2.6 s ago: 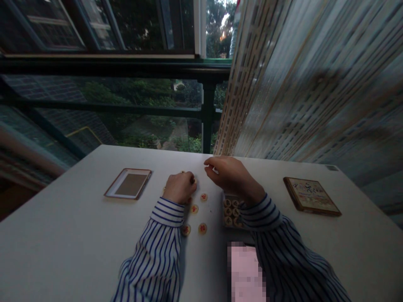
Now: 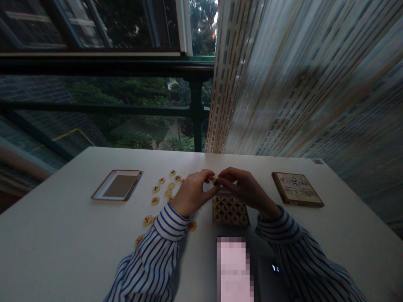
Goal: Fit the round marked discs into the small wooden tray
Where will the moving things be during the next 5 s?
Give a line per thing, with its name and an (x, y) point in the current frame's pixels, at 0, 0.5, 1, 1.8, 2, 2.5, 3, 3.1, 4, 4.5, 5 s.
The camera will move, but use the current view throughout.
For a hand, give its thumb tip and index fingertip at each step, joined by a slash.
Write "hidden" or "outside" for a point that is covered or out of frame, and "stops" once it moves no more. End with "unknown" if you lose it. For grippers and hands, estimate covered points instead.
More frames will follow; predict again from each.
round wooden disc with black character: (215, 180) (217, 179) (215, 177) (217, 180) (217, 180) (215, 179) (217, 182) (217, 182) (220, 189) hidden hidden
left hand: (218, 188)/(216, 177) (218, 185)/(215, 176) (215, 182)/(213, 175) (215, 183)/(216, 176) (215, 184)/(216, 177) (214, 180)/(214, 177) (215, 182)/(216, 179) (215, 182)/(216, 179) (209, 186)/(211, 180) (208, 188)/(210, 184) (207, 190)/(210, 185)
right hand: (220, 180)/(218, 181) (220, 179)/(218, 177) (219, 179)/(218, 178) (219, 179)/(218, 178) (219, 179)/(217, 177) (219, 184)/(215, 178) (218, 187)/(215, 180) (218, 187)/(216, 180) (220, 194)/(222, 187) (220, 194)/(220, 190) (219, 193)/(220, 190)

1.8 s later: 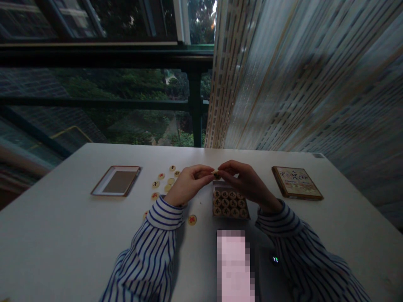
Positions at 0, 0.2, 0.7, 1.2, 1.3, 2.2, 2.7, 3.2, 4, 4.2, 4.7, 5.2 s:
round wooden disc with black character: (217, 174) (217, 175) (215, 174) (217, 176) (217, 176) (220, 184) hidden hidden hidden hidden hidden hidden
left hand: (215, 177)/(216, 171) (215, 179)/(216, 171) (214, 175)/(214, 171) (215, 176)/(215, 173) (215, 177)/(216, 174) (209, 180)/(210, 175) (208, 183)/(210, 179) (207, 184)/(210, 180) stops
right hand: (219, 173)/(218, 173) (219, 173)/(217, 172) (219, 178)/(214, 173) (218, 182)/(215, 175) (218, 182)/(216, 175) (220, 188)/(222, 182) (220, 189)/(220, 184) stops

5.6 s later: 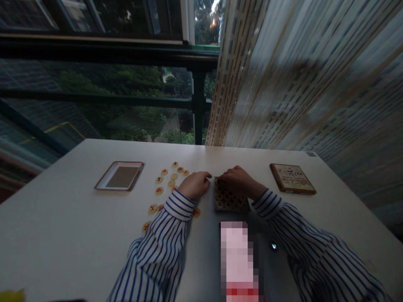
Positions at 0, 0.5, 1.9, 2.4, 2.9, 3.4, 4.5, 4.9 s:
left hand: (208, 181)/(212, 177) (208, 180)/(211, 176) (217, 212)/(218, 200) (217, 213)/(219, 201) (207, 208)/(209, 197) (161, 172)/(161, 166) (161, 180)/(160, 174) (161, 177)/(160, 170)
right hand: (223, 182)/(222, 183) (231, 179)/(230, 180) (248, 196)/(242, 189) (248, 197)/(241, 189) (251, 191)/(246, 187) (227, 183)/(224, 183) (180, 178)/(181, 181) (181, 177)/(181, 179)

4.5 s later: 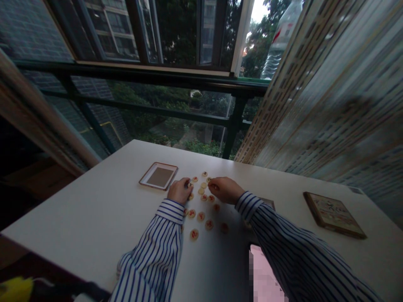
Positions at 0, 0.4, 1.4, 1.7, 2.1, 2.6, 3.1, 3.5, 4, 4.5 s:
round wooden disc with black character: (189, 184) (194, 180) (239, 188) (255, 192) (263, 193) stops
left hand: (191, 186)/(191, 180) (193, 183)/(193, 177) (242, 193)/(241, 184) (257, 197)/(256, 187) (267, 190)/(264, 187) (267, 191)/(263, 188) (269, 192)/(264, 191) (269, 191)/(263, 190) stops
right hand: (212, 188)/(212, 191) (214, 187)/(213, 190) (248, 192)/(242, 192) (263, 195)/(256, 192) (274, 195)/(266, 192) stops

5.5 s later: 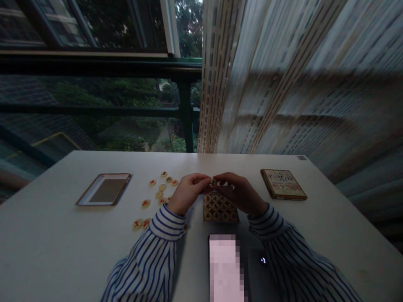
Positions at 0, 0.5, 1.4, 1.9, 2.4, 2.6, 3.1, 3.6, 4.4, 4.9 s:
left hand: (213, 179)/(213, 180) (213, 181)/(213, 180) (211, 182)/(213, 182) (202, 185)/(205, 182) (204, 194)/(210, 192) (203, 194)/(210, 191) (202, 195)/(208, 192) (203, 195)/(209, 192) (201, 191)/(205, 185) (200, 192)/(205, 186)
right hand: (217, 189)/(213, 181) (217, 189)/(213, 181) (216, 190)/(214, 183) (217, 192)/(217, 187) (217, 192)/(217, 188) (217, 193)/(217, 189) stops

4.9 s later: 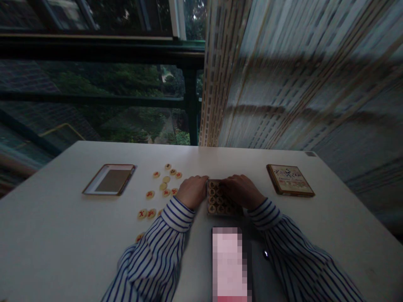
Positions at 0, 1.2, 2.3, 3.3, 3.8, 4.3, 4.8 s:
left hand: (205, 185)/(209, 179) (206, 185)/(210, 182) (206, 185)/(210, 181) (205, 186)/(209, 182) (204, 184)/(208, 179) (202, 175)/(201, 177) (175, 166)/(175, 163)
right hand: (224, 187)/(221, 185) (223, 187)/(220, 185) (223, 193)/(220, 193) (223, 188)/(220, 187) (225, 186)/(222, 183) (224, 182)/(224, 184) (220, 179)/(217, 177)

